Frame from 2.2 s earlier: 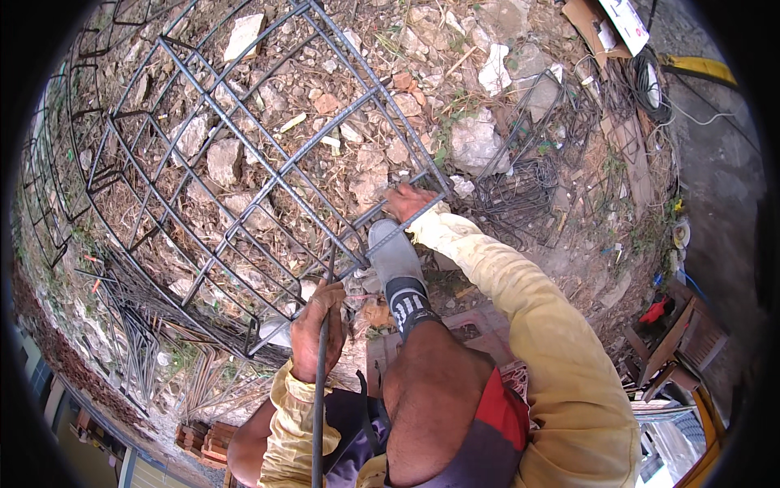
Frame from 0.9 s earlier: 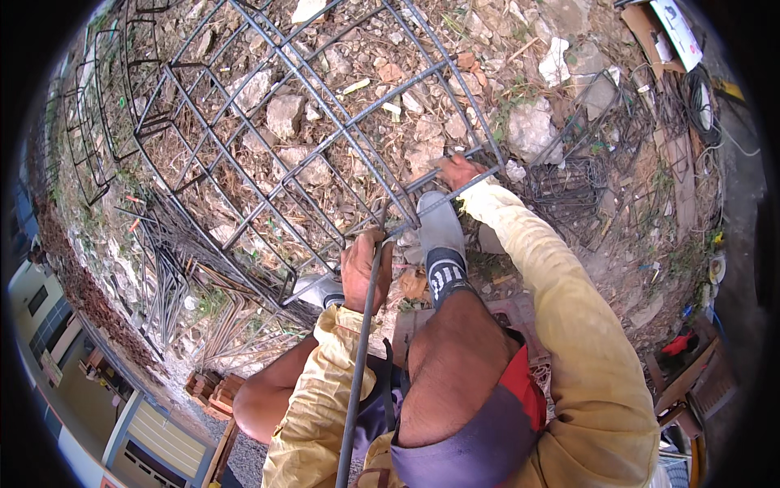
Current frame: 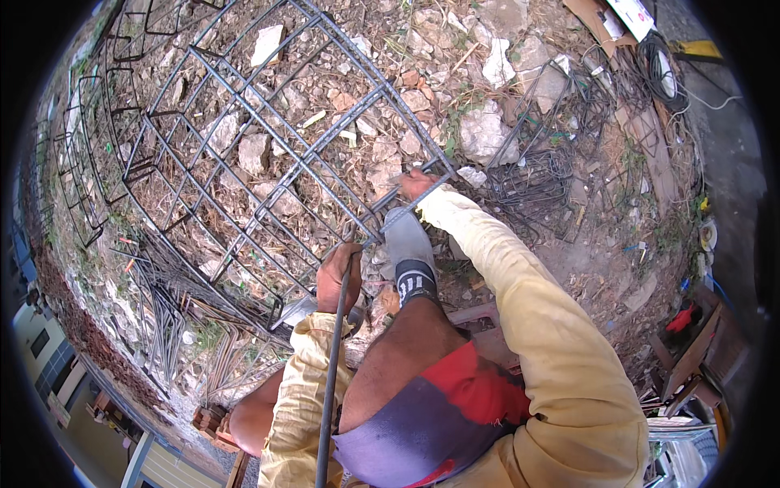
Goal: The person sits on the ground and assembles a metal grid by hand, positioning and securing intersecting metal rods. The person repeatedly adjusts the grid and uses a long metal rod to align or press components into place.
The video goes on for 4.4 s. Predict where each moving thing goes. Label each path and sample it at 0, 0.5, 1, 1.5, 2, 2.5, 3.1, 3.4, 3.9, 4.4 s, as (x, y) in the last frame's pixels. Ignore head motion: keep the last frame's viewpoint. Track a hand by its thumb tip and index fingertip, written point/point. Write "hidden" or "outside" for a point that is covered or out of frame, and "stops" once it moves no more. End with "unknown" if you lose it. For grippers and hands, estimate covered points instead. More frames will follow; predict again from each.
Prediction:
long bent steel rod: (333, 360) (320, 375) (299, 370) (200, 363) (118, 336) (108, 314) (96, 314) (97, 313) (96, 309) (90, 307)
left hand: (358, 255)/(358, 249) (353, 256)/(355, 246) (353, 259)/(354, 249) (317, 280)/(317, 269) (270, 290)/(270, 275) (282, 284)/(281, 273) (285, 281)/(283, 270) (284, 282)/(282, 271) (288, 281)/(286, 269) (294, 273)/(291, 262)
right hand: (397, 185)/(408, 188) (403, 196)/(400, 181) (429, 216)/(429, 202) (429, 178)/(430, 173) (422, 184)/(417, 176) (412, 138)/(413, 141) (405, 146)/(410, 140) (406, 173)/(414, 171) (427, 174)/(433, 174) (439, 161)/(441, 165)

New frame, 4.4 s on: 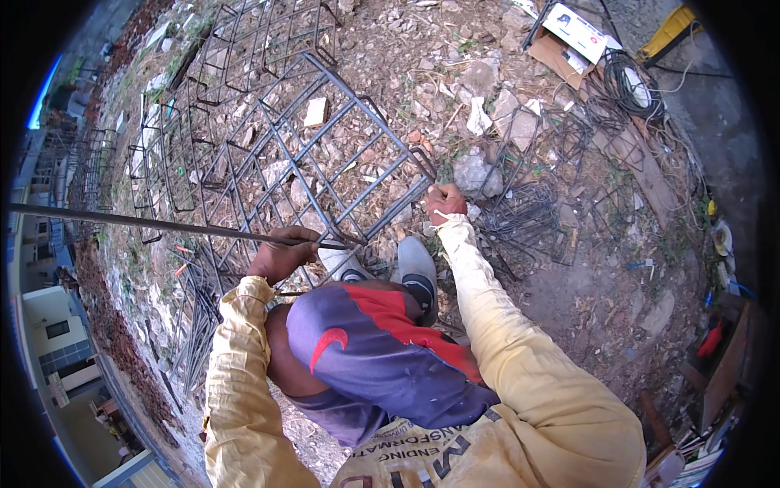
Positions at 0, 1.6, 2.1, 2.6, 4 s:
long bent steel rod: (171, 227) (171, 234) (193, 236) (191, 239) (162, 189)
metal wire-tying pliers: (500, 264) hidden hidden (487, 254) (464, 224)
left hand: (317, 247)/(317, 243) (310, 252)/(310, 247) (308, 252)/(309, 248) (303, 249)/(304, 243) (298, 231)/(296, 228)
right hand: (430, 189)/(433, 193) (428, 196)/(428, 201) (458, 219)/(450, 215) (480, 263)/(492, 255) (483, 254)/(475, 226)

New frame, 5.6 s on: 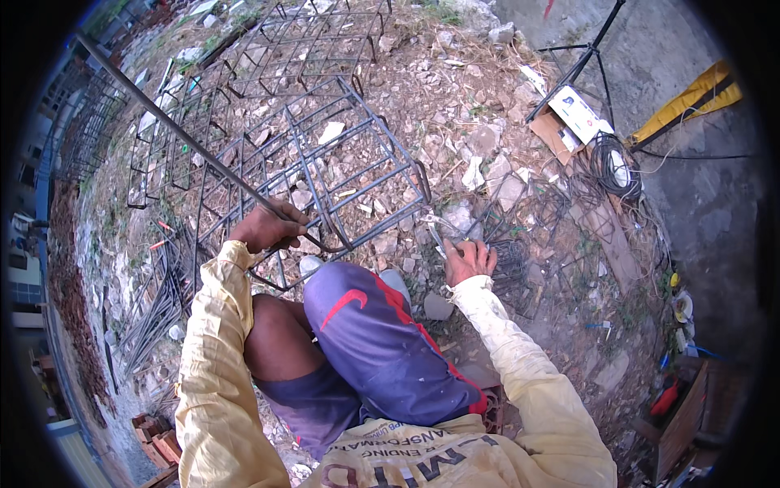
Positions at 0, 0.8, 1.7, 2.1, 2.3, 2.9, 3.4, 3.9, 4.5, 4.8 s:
long bent steel rod: (193, 145) (194, 146) (189, 154) (190, 157) (187, 160) (188, 160) stops
metal wire-tying pliers: (441, 240) (440, 240) (456, 230) (448, 245) (441, 248) stops
right hand: (452, 264)/(447, 242) (450, 262)/(446, 242) (468, 247)/(470, 223) (451, 258)/(461, 249) (447, 257)/(450, 270) (452, 263)/(461, 250) (444, 269)/(452, 262) (441, 275)/(447, 260) (442, 283)/(452, 266) (439, 280)/(450, 265)

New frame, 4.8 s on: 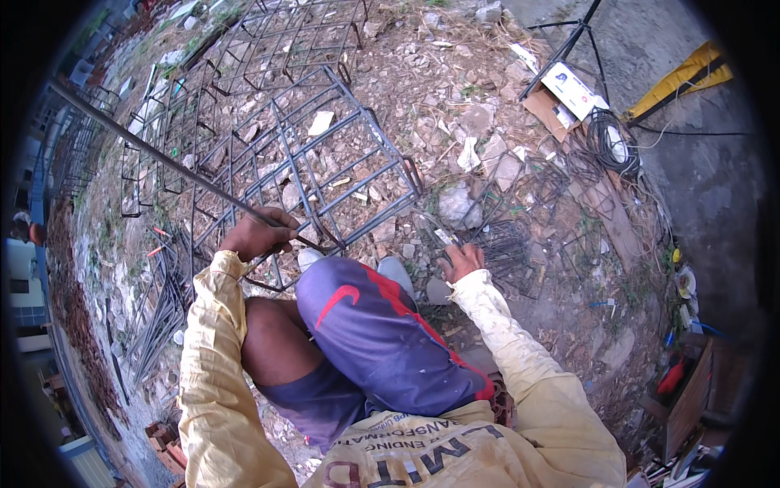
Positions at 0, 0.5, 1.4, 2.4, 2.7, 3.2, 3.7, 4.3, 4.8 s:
long bent steel rod: (179, 168) (174, 172) (169, 178) (180, 254) (214, 294) (209, 295) (196, 292) (209, 313) (208, 316)
metal wire-tying pliers: (444, 237) (448, 232) (442, 239) (436, 272) (452, 280) (440, 286) stops
left hand: (295, 235)/(294, 230) (293, 236)/(292, 233) (297, 243)/(297, 240) (326, 263)/(325, 261) (341, 266)/(339, 261) (337, 268)/(337, 264) (344, 263)/(334, 257) stops
right hand: (440, 266)/(451, 250) (457, 245)/(468, 235) (442, 265)/(453, 247) (433, 266)/(427, 273) (450, 266)/(437, 276) (434, 285)/(438, 281) (426, 274)/(423, 273) (385, 280)/(381, 287) (358, 270)/(359, 274)

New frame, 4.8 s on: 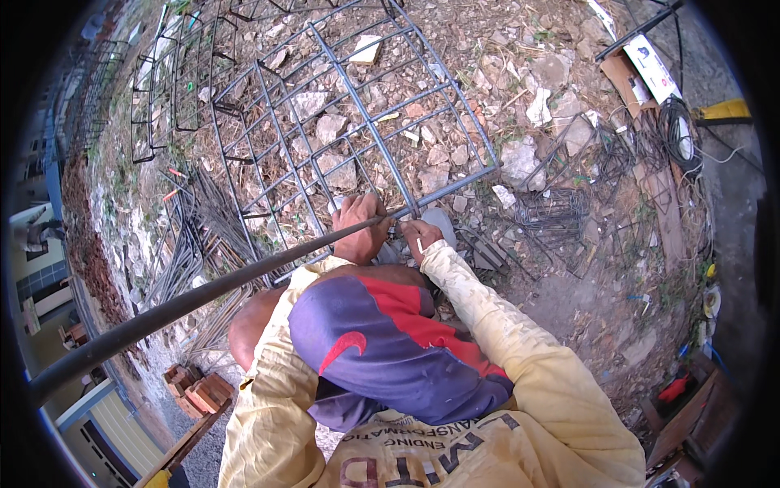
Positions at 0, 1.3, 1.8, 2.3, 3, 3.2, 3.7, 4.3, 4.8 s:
long bent steel rod: (225, 283) (219, 275) (212, 257) (209, 257) (206, 233) (202, 227) (194, 219) (208, 184) (208, 156)
left hand: (389, 222)/(378, 215) (388, 220)/(376, 214) (388, 218)/(377, 213) (389, 218)/(378, 212) (390, 217)/(378, 212) (390, 217)/(378, 212) (385, 214)/(379, 207) (390, 213)/(371, 201) (392, 213)/(363, 192)
right hand: (404, 225)/(404, 228) (399, 229)/(393, 222) (397, 232)/(390, 223) (401, 231)/(393, 220) (404, 248)/(406, 235) (403, 245)/(405, 235) (408, 206)/(405, 196) (382, 186)/(378, 173) (388, 216)/(377, 175)

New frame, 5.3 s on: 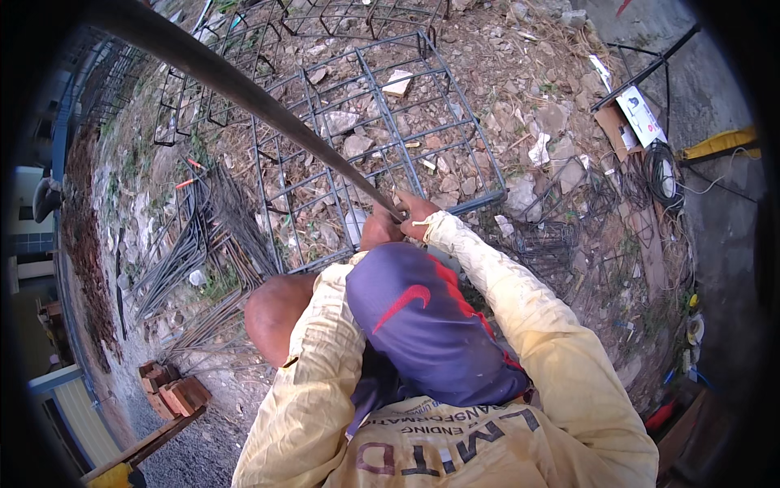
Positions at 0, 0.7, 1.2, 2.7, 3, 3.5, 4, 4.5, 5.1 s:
long bent steel rod: (271, 112) (475, 53) (540, 39) (349, 93) (334, 101) (368, 88) (352, 78) (295, 94) (255, 117)
left hand: (408, 220)/(390, 201) (415, 220)/(394, 189) (409, 209)/(394, 198) (393, 208)/(390, 206) (392, 219)/(389, 217) (412, 232)/(408, 231) (415, 221)/(414, 222) (413, 219)/(410, 216) (411, 218)/(409, 215)
right hand: (405, 225)/(396, 193) (411, 220)/(404, 187) (417, 213)/(412, 192) (427, 222)/(423, 224) (423, 227)/(422, 229) (423, 227)/(420, 223) (420, 230)/(426, 225) (423, 230)/(427, 229) (424, 249)/(423, 245)

